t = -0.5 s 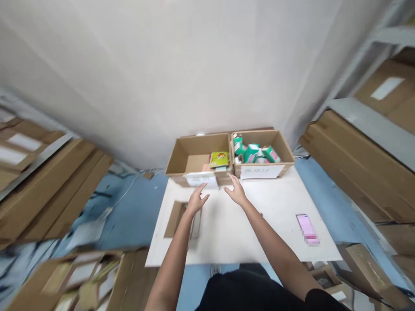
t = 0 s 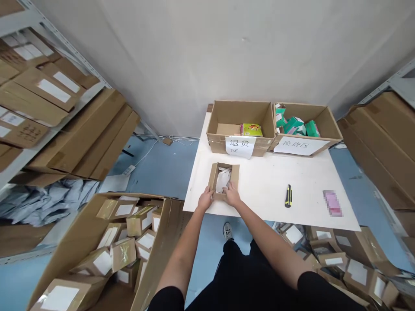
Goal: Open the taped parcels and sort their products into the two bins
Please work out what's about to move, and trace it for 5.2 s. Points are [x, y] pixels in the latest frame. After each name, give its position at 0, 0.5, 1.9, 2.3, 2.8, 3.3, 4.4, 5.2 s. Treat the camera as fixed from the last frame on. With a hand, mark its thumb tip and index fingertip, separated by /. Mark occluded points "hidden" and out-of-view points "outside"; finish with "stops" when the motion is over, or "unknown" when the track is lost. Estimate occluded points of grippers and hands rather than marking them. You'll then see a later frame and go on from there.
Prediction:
opened small cardboard box with white paper inside: [224, 181] [285, 196] hidden hidden hidden hidden hidden hidden
small taped cardboard parcel with white label: [66, 295] [66, 295] [66, 295] [66, 295] [66, 295] [79, 293] [150, 196] [239, 184]
left hand: [214, 200]/[216, 192] [263, 208]/[265, 207] [274, 255]/[276, 240] [141, 271]/[131, 257] [113, 282]/[98, 278] [103, 300]/[86, 296] [160, 219]/[155, 204] [238, 200]/[235, 185]
right hand: [224, 198]/[221, 190] [279, 215]/[277, 210] [289, 247]/[291, 230] [163, 249]/[152, 235] [122, 255]/[106, 251] [113, 282]/[89, 287] [175, 212]/[158, 198] [246, 201]/[240, 186]

